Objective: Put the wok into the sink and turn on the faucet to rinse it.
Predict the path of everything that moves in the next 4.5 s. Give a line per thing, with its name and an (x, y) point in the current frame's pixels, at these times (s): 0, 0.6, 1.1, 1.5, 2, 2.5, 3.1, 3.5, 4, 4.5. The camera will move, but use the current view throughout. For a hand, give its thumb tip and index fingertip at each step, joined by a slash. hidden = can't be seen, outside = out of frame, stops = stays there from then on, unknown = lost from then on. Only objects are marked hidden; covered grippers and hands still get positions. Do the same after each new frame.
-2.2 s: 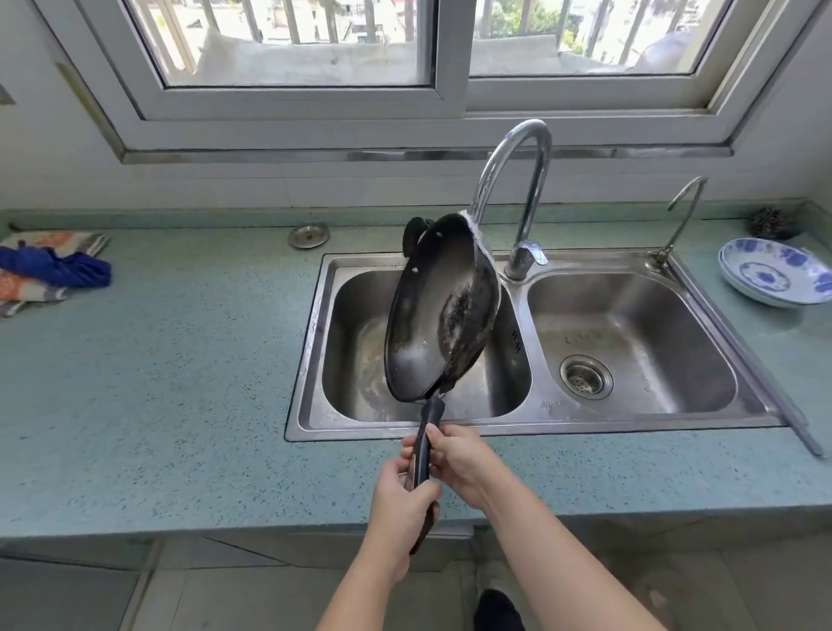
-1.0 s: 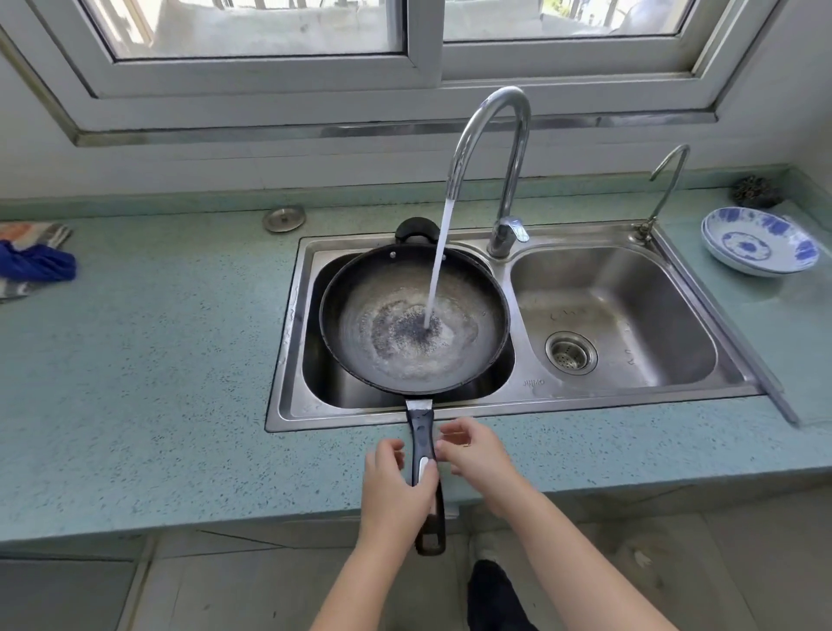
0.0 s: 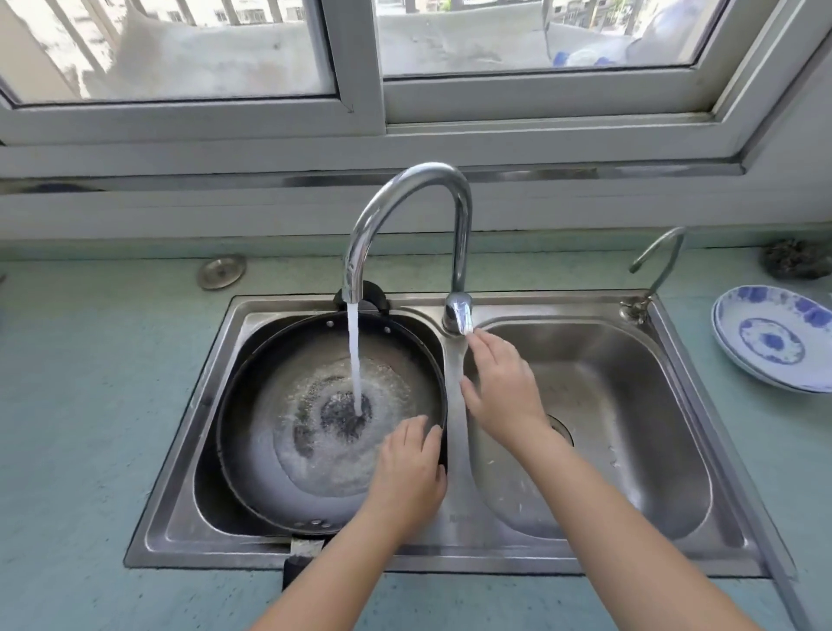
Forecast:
black wok with long handle: (330, 422) (330, 422) (330, 422) (330, 422) (316, 428) (316, 432) (328, 437) (323, 429) (320, 425) (323, 414)
left hand: (438, 472)/(438, 437) (448, 481)/(441, 446) (395, 502)/(394, 466) (314, 581)/(312, 531) outside outside outside outside outside outside
right hand: (464, 395)/(472, 349) (452, 378)/(454, 337) (436, 425)/(453, 379) (366, 537)/(387, 479) outside/(315, 612) outside (278, 625)/outside (251, 618)/outside (255, 599)/(230, 619) (250, 602)/(238, 626)

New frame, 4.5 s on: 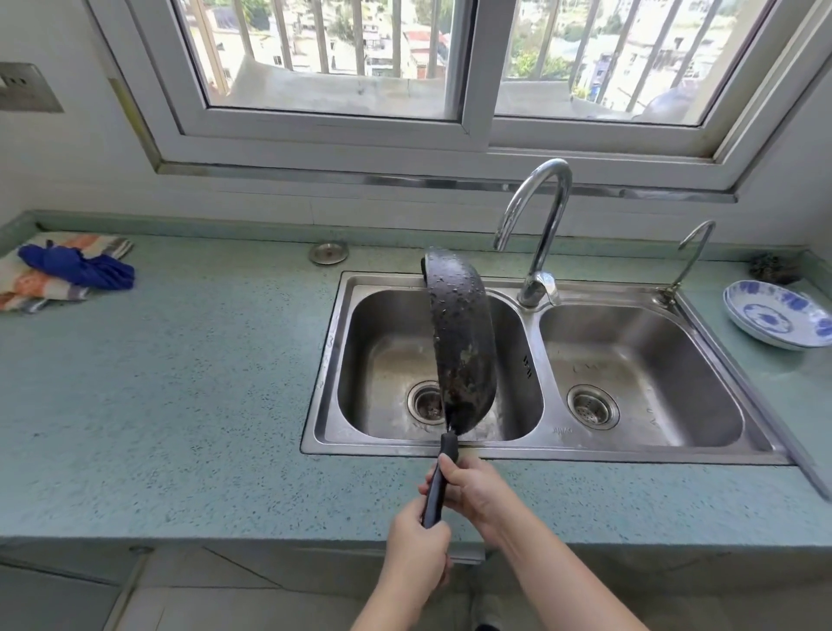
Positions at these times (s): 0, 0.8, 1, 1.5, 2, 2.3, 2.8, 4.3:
black wok with long handle: (460, 341) (432, 355) (430, 354) (429, 355) (428, 355) (429, 354) (428, 355) (469, 342)
left hand: (439, 534)/(453, 511) (467, 548)/(470, 534) (467, 549)/(466, 533) (464, 553)/(461, 544) (464, 551)/(458, 546) (465, 553)/(460, 545) (465, 553)/(460, 547) (511, 528)/(515, 521)
right hand: (435, 458)/(434, 469) (438, 476)/(444, 482) (436, 476)/(442, 481) (434, 475)/(440, 480) (434, 474)/(439, 480) (435, 474)/(440, 481) (433, 474)/(439, 481) (477, 462)/(479, 469)

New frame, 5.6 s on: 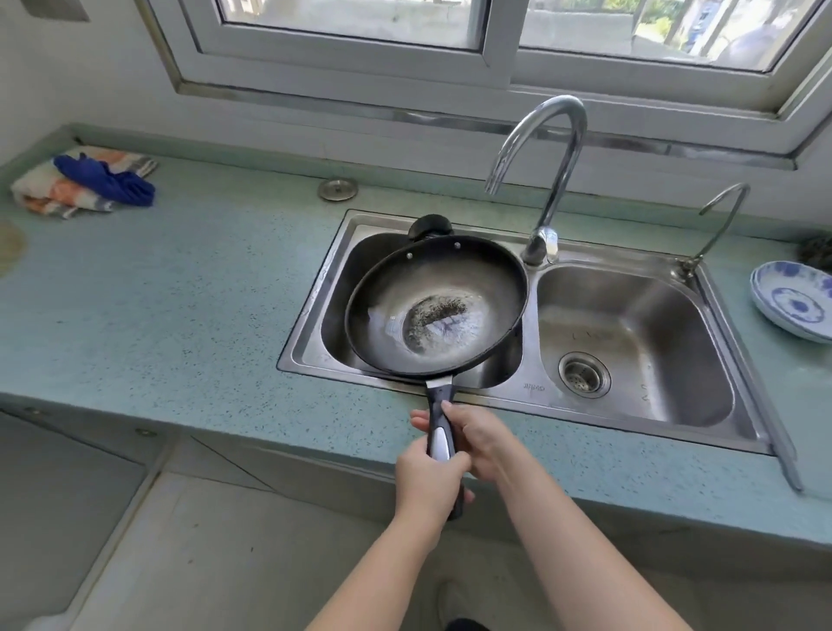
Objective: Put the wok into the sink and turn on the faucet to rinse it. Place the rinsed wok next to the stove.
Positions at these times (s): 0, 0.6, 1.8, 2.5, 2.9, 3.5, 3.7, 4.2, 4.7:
black wok with long handle: (437, 306) (453, 311) (397, 315) (54, 467) outside hidden hidden hidden hidden
left hand: (460, 461)/(461, 454) (483, 459)/(463, 446) (447, 479)/(431, 470) outside outside unknown
right hand: (438, 404)/(416, 419) (448, 420)/(440, 431) (396, 452)/(402, 453) outside outside unknown

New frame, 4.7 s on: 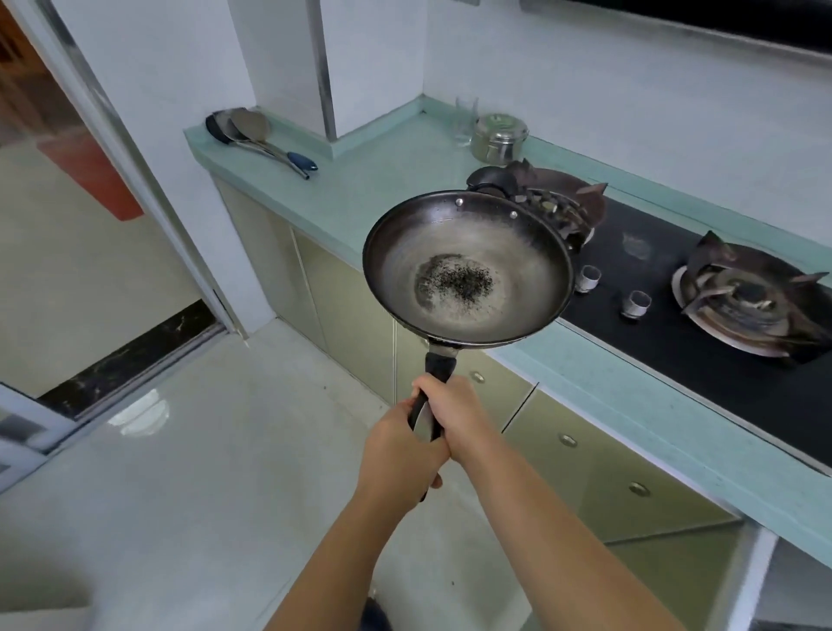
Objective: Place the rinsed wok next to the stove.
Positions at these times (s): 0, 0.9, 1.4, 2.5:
black wok with long handle: (468, 269) (391, 128) (404, 118) (403, 112)
left hand: (445, 435)/(439, 415) (397, 216)/(391, 217) (427, 189)/(416, 195) (446, 190)/(435, 191)
right hand: (414, 392)/(417, 393) (371, 211)/(372, 212) (397, 188)/(399, 188) (425, 174)/(425, 178)

